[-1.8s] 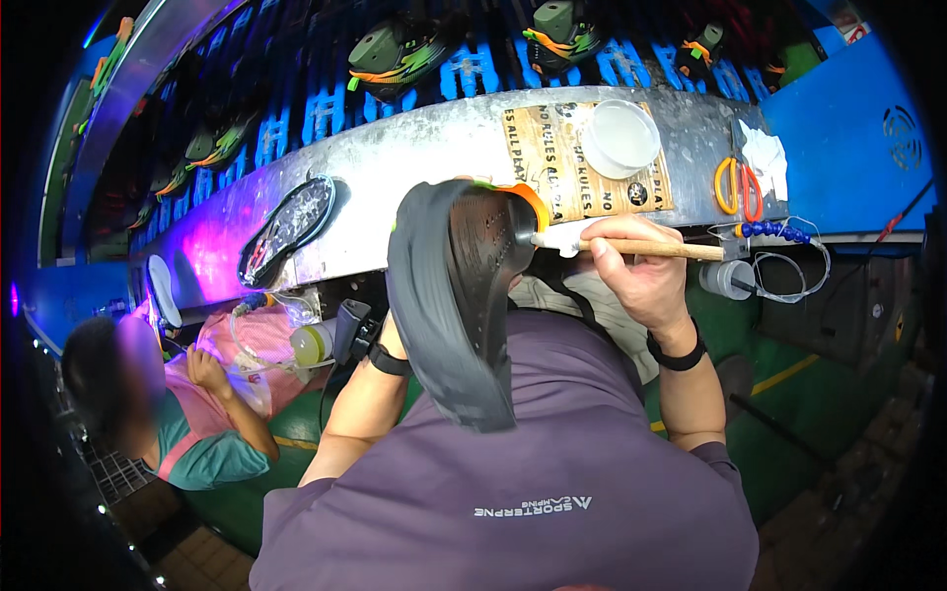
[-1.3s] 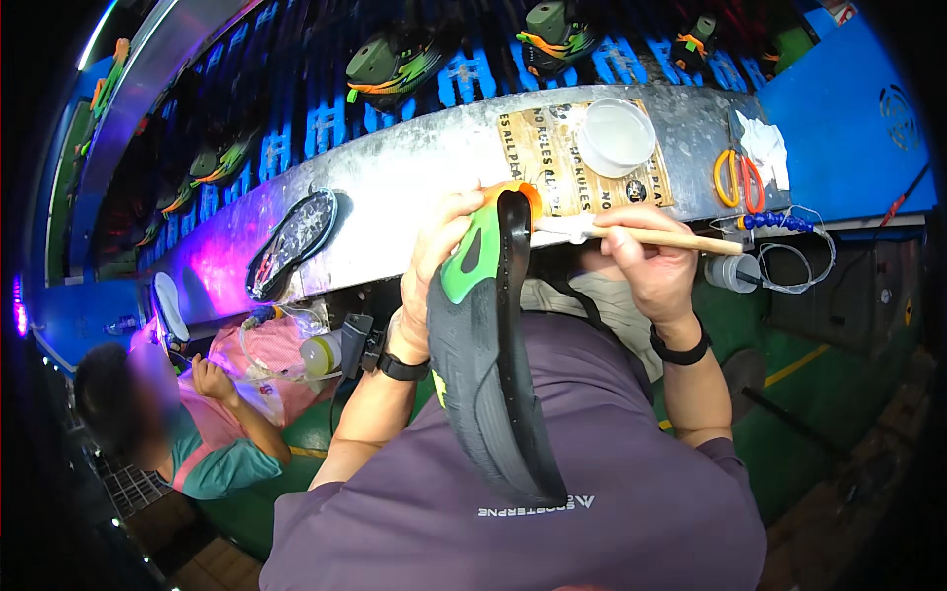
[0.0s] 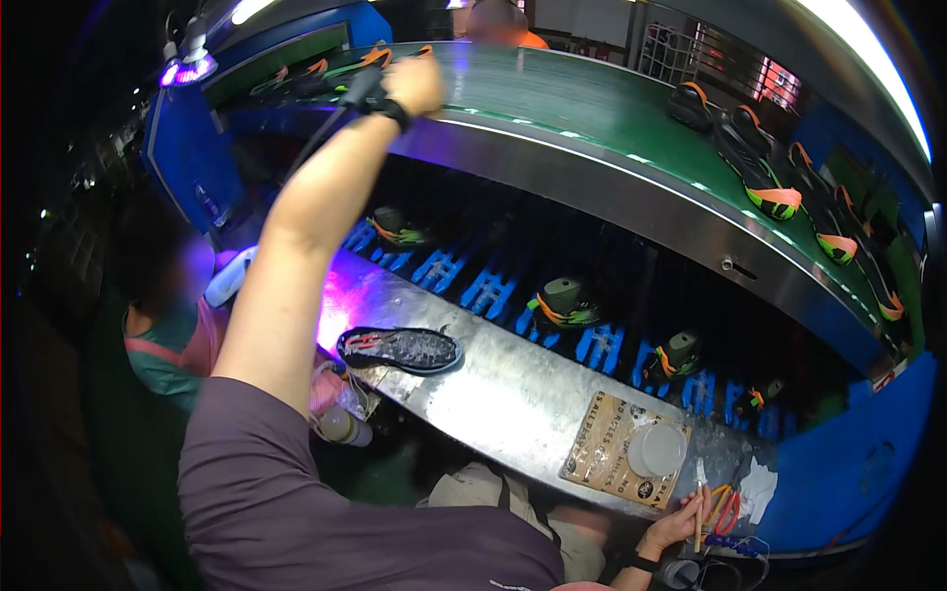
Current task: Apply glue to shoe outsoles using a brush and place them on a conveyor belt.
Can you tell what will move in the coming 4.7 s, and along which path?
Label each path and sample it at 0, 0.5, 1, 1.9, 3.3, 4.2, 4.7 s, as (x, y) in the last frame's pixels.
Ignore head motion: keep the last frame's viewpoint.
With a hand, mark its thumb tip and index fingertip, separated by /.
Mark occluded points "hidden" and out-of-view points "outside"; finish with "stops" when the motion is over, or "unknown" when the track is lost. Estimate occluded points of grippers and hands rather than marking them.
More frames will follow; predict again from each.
wooden-handled glue brush: (700, 505) (694, 507) (704, 514) (709, 474) (603, 480) (612, 499) (597, 520)
black outsole with orange and green trim: (409, 74) (416, 73) (451, 94) (518, 475) (495, 467) (527, 481) (524, 470)
left hand: (445, 93)/(440, 85) (408, 82)/(408, 80) (438, 96)/(420, 82) (496, 450)/(529, 459) (480, 417)/(508, 437) (515, 479)/(547, 434) (512, 465)/(542, 416)
right hand: (702, 507)/(707, 495) (693, 500)/(699, 490) (699, 497)/(703, 486) (696, 466)/(696, 461) (588, 478)/(588, 469) (594, 491)/(594, 482) (574, 512)/(574, 505)

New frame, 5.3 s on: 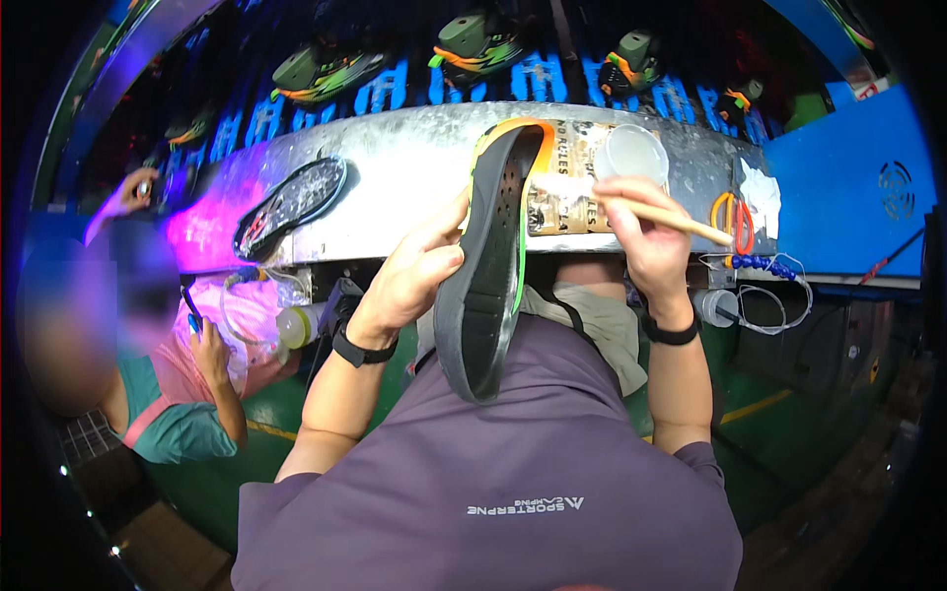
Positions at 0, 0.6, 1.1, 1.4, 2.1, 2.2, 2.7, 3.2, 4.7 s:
wooden-handled glue brush: (651, 213) (697, 205) (711, 218) (709, 222) (705, 220) (705, 227) (719, 196) (702, 168) (612, 244)
black outsole with orange and green trim: (490, 259) (450, 183) (446, 152) hidden hidden hidden hidden hidden hidden
black outsole with orange and green trim: hidden (124, 26) (124, 26) (124, 26) (125, 27) (131, 21) (262, 16) (478, 266) (464, 181)
left hand: (470, 255)/(487, 179) (385, 187)/(442, 178) (294, 160)/(370, 104) unknown
right hand: (608, 215)/(599, 199) (683, 200)/(680, 183) (708, 211)/(709, 199) (706, 209)/(707, 197) (698, 210)/(700, 200) (700, 214)/(701, 204) (708, 183)/(704, 175) (671, 158)/(668, 155) (575, 253)/(570, 243)

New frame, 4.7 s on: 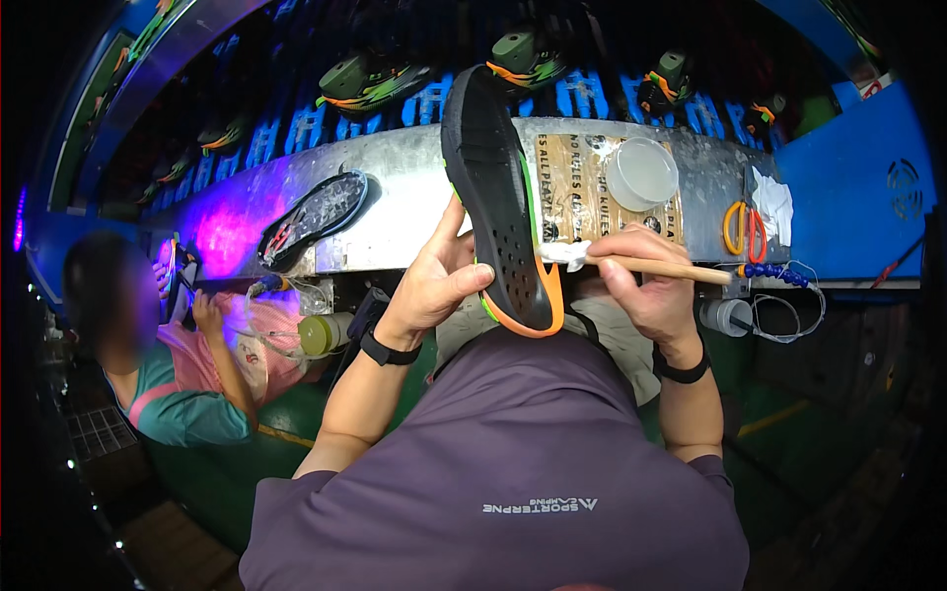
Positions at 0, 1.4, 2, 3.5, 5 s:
wooden-handled glue brush: (636, 263) (639, 274) (635, 286) (704, 207) (675, 251)
black outsole with orange and green trim: (499, 199) (511, 201) (471, 175) (458, 182) (477, 304)
left hand: (497, 274)/(479, 181) (507, 284)/(488, 173) (506, 284)/(497, 207) (502, 253)/(485, 196) (532, 265)/(537, 208)
right hand: (602, 271)/(598, 261) (609, 280)/(602, 273) (605, 284)/(600, 274) (675, 201)/(673, 192) (664, 250)/(655, 236)

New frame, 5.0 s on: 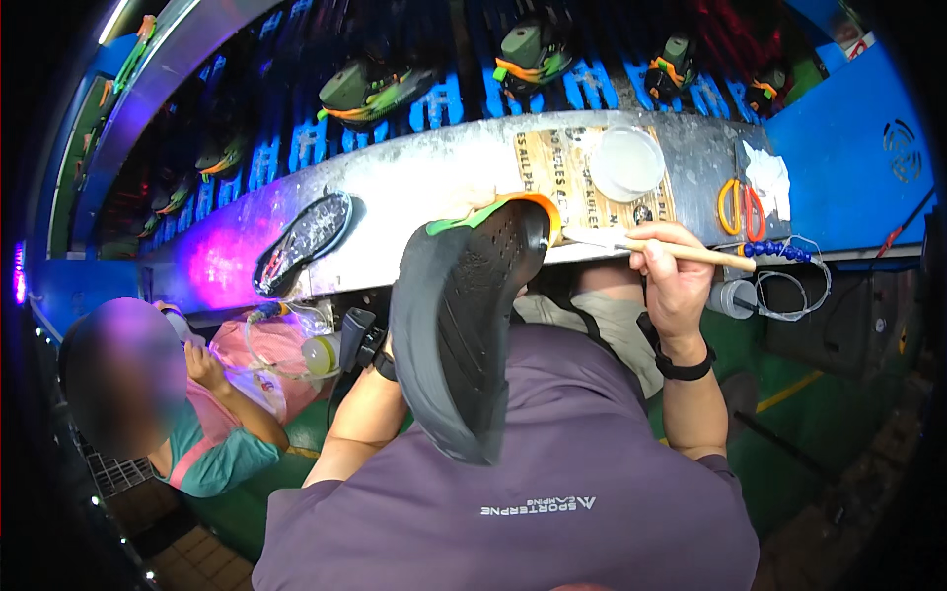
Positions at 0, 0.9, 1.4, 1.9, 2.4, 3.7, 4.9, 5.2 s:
wooden-handled glue brush: (658, 247) (707, 214) (702, 223) (695, 228) (716, 200) (601, 218) (580, 251) (589, 266)
black outsole with orange and green trim: (466, 318) outside outside outside hidden hidden hidden hidden
black outsole with orange and green trim: hidden (121, 75) (121, 75) (126, 72) (126, 56) (449, 304) (460, 325) (472, 322)
right hand: (647, 246)/(636, 233) (701, 204)/(696, 191) (694, 214)/(691, 203) (680, 214)/(678, 201) (702, 191)/(697, 179) (580, 227)/(570, 219) (557, 258)/(552, 252) (564, 268)/(560, 264)

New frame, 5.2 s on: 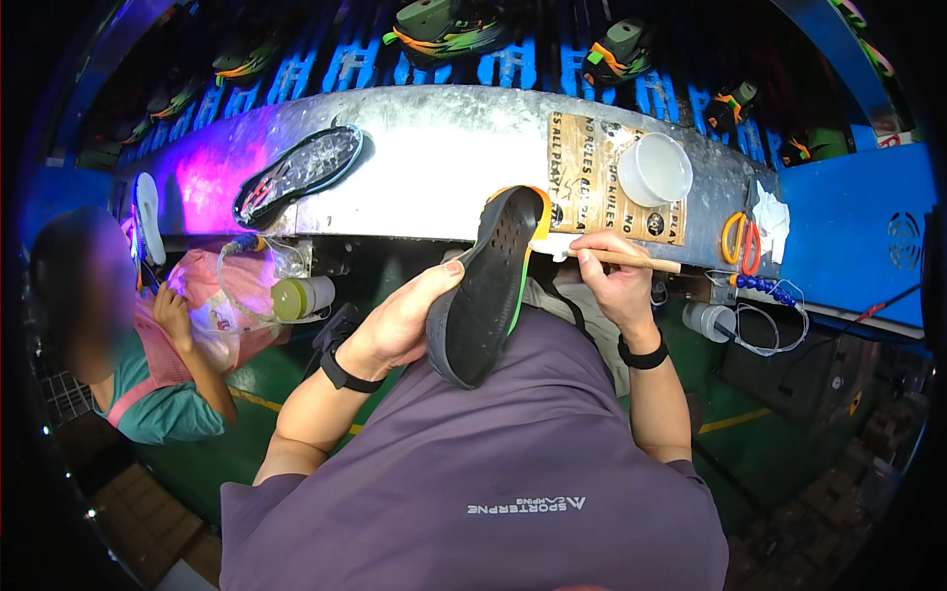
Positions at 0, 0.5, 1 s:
wooden-handled glue brush: (607, 256) (633, 214) (622, 269)
black outsole with orange and green trim: (487, 285) (504, 261) (501, 236)
left hand: (459, 266)/(506, 276) (483, 299)/(489, 219) (481, 269)/(487, 192)
right hand: (581, 252)/(578, 246) (604, 211)/(600, 198) (585, 265)/(583, 255)

